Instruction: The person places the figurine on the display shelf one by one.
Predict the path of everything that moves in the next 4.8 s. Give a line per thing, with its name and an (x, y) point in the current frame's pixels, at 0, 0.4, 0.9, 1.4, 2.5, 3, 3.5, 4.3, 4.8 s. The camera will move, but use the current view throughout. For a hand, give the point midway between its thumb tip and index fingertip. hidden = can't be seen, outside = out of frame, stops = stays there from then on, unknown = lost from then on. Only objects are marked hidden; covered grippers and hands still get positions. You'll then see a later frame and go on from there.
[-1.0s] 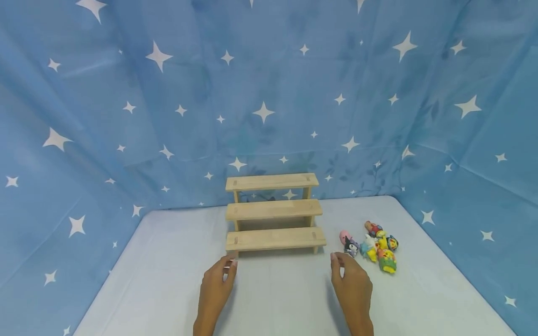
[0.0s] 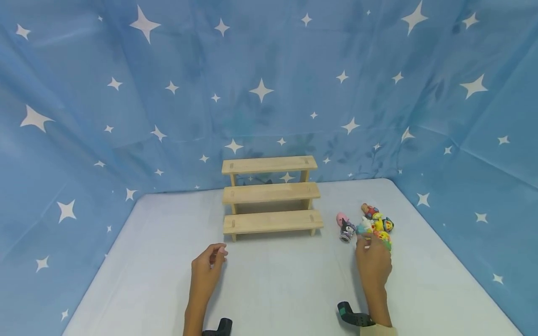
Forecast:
pink-hooded yellow and green figurine: (383, 239) (383, 239) (382, 242) (382, 245) (383, 248) (381, 249) (384, 248) (357, 228) (302, 205)
left hand: (228, 248) (227, 249) (227, 249) (227, 248) (234, 221) stops
right hand: (369, 239) (397, 242) (395, 245) (391, 251) (389, 252) (387, 254) (390, 250) (359, 228) (304, 206)

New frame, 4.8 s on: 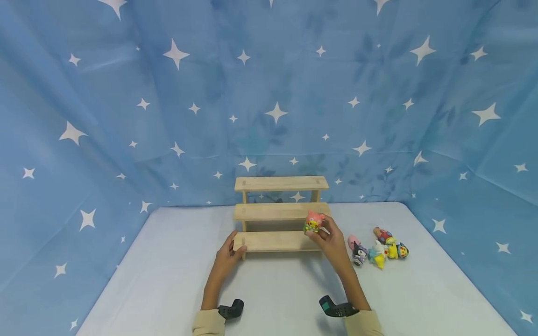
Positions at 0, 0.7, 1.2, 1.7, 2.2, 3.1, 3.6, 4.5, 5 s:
pink-hooded yellow and green figurine: (314, 223) (280, 195) (267, 177) (259, 175) stops
right hand: (315, 225) (285, 197) (272, 179) (263, 175) (261, 176) (261, 178) (261, 179) (261, 179) (265, 182)

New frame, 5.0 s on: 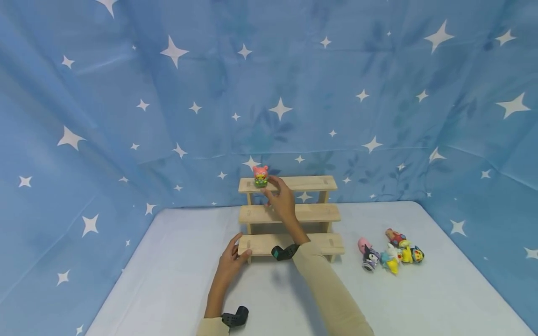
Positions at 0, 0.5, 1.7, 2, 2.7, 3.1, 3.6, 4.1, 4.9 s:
right hand: (269, 183) (276, 188) (312, 213) (330, 218) (372, 236) (376, 246) (373, 255) (371, 259) (372, 260)

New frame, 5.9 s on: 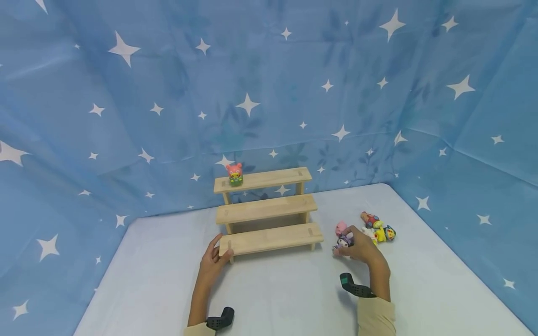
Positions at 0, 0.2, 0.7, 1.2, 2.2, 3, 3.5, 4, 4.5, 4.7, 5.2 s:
black and purple Kuromi figurine: (345, 243) (343, 242) (339, 240) (344, 228) (307, 192) (290, 176) (283, 172) (282, 171) (281, 169) stops
right hand: (344, 245) (343, 245) (340, 241) (344, 229) (313, 194) (294, 179) (288, 172) (285, 170) stops

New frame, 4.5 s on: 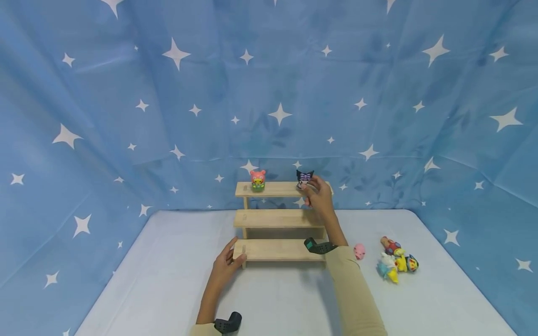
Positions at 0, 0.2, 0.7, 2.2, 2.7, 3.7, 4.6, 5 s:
right hand: (308, 179) (308, 179) (308, 179) (302, 184) (304, 184) (310, 191) (325, 214) (339, 219)

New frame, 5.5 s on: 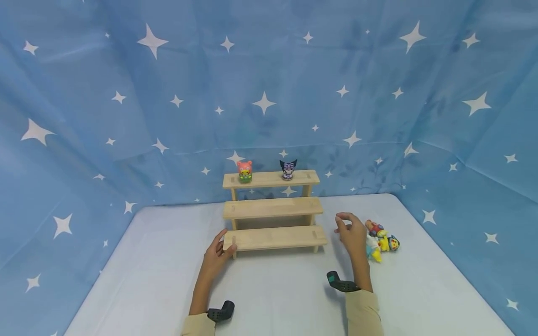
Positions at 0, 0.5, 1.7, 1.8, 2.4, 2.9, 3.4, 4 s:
small pink figurine: hidden hidden (345, 234) (344, 233) (345, 230) (343, 218) (331, 213) (311, 208)
right hand: (341, 217) (341, 223) (347, 234) (347, 234) (349, 228) (342, 216) (329, 209) (311, 208)

